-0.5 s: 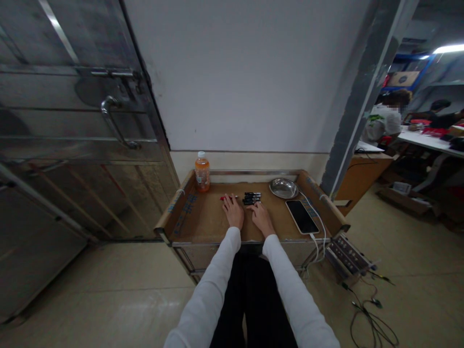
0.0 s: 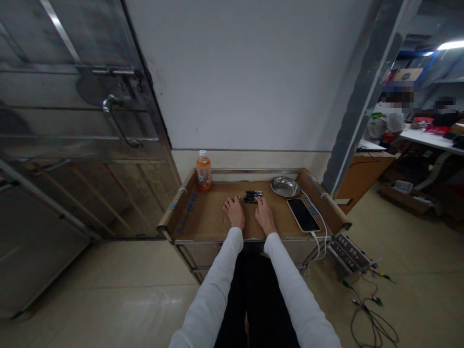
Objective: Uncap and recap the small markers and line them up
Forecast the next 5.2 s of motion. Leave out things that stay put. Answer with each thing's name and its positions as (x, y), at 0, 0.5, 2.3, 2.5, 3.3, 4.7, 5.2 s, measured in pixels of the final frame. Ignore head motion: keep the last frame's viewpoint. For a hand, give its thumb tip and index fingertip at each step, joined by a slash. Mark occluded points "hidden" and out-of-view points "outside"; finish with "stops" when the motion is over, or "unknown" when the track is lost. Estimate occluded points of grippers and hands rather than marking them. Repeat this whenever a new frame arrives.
red-capped marker: (232, 201) (250, 203) (252, 206) stops
left hand: (238, 201)/(238, 199) (254, 204)/(250, 199) (251, 210)/(251, 209) (251, 207)/(251, 206) (249, 207)/(251, 206) (236, 203)/(239, 203) (244, 208)/(248, 206)
right hand: (259, 208)/(255, 197) (259, 206)/(256, 199) (260, 202)/(256, 196) (256, 204)/(252, 199) (257, 207)/(250, 203) (265, 206)/(264, 201) (265, 205)/(262, 203)

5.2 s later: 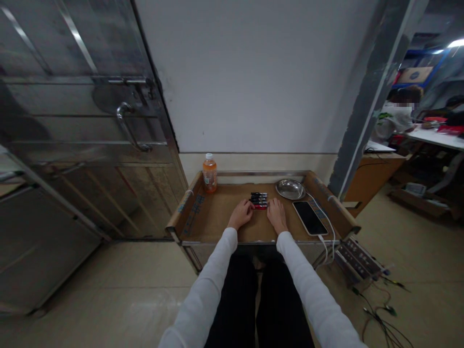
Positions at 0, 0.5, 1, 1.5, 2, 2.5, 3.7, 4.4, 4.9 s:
red-capped marker: (260, 208) (257, 207) (259, 205) (260, 206) (259, 206) (261, 206) (258, 199) (236, 200) (235, 199)
left hand: (249, 209)/(253, 208) (251, 205)/(252, 204) (255, 205)/(257, 204) (256, 206)/(258, 205) (256, 207)/(258, 202) (259, 212)/(260, 208) (252, 204)/(255, 199) (245, 203)/(247, 201) (254, 208)/(257, 208)
right hand: (270, 207)/(267, 205) (264, 210)/(262, 209) (264, 203)/(263, 202) (263, 205)/(261, 204) (263, 207)/(259, 205) (268, 203)/(265, 202) (265, 207)/(259, 197) (265, 208)/(263, 206) (263, 208)/(261, 207)

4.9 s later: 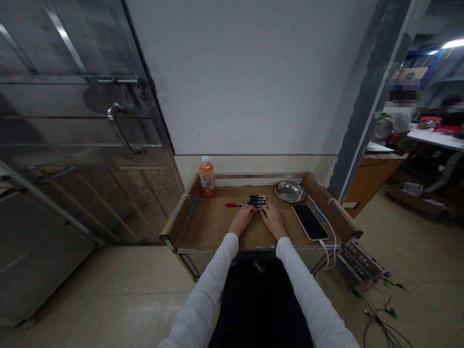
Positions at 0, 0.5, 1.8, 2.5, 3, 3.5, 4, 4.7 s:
black-capped marker: (257, 206) (257, 206) (257, 204) (236, 206) stops
left hand: (253, 212)/(256, 212) (254, 212)/(256, 210) (254, 210)/(257, 205) (239, 211)/(243, 206) (252, 212)/(253, 213) unknown

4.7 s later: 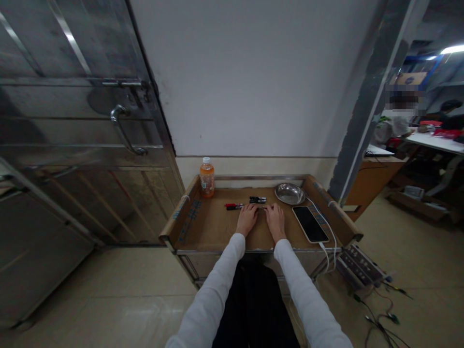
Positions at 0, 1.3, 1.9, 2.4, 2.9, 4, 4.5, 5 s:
black-capped marker: (257, 206) (237, 209) stops
black-capped marker: (257, 200) (257, 200) (257, 200) (257, 200) (258, 201) (259, 209) (241, 209) (238, 210)
left hand: (257, 212)/(260, 207) (237, 212)/(239, 209) (254, 210)/(257, 206) (258, 212)/(261, 210) (256, 211)/(261, 204) (254, 213)/(255, 210) (243, 213)/(243, 209) unknown
right hand: (267, 210)/(266, 209) (265, 212)/(263, 204) (267, 211)/(264, 209) (265, 211)/(263, 210) (263, 211)/(262, 211) (269, 208)/(268, 207) (263, 213)/(257, 202) (264, 210)/(261, 202)

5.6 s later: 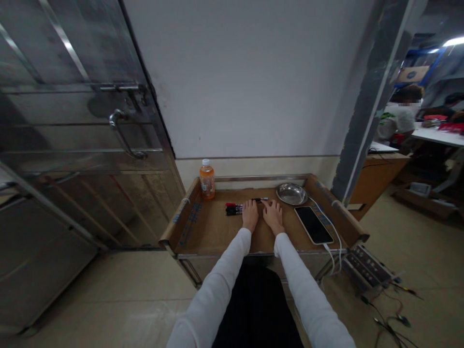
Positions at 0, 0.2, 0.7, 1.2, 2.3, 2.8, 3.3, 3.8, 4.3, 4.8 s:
black-capped marker: (260, 199) (261, 200) (261, 201) (262, 201) (240, 209) (234, 214) (233, 218) stops
left hand: (254, 207)/(255, 202) (255, 209)/(258, 208) (255, 211)/(259, 208) (258, 208)/(262, 200) (245, 213)/(245, 210) (241, 217)/(242, 212) (253, 220)/(258, 217) (253, 220)/(258, 217) (251, 221)/(256, 217) (238, 221)/(232, 216)
right hand: (266, 209)/(264, 203) (266, 208)/(264, 207) (267, 210)/(264, 208) (268, 208)/(267, 205) (261, 216)/(255, 203) (262, 217)/(260, 210) (262, 217)/(260, 211) (263, 217)/(259, 211) stops

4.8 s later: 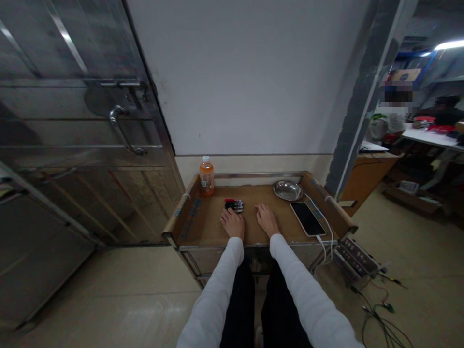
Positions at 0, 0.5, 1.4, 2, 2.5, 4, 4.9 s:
black-capped marker: (235, 210) (235, 210) (235, 210) (235, 210) (235, 210) (236, 208) (254, 206)
black-capped marker: (232, 215) (251, 206) (250, 201) (256, 205) stops
left hand: (237, 215)/(231, 211) (248, 209)/(248, 203) (244, 200)/(245, 197) (254, 210)/(255, 209) (250, 208)/(253, 207) (232, 213)/(232, 209) (255, 208)/(256, 202)

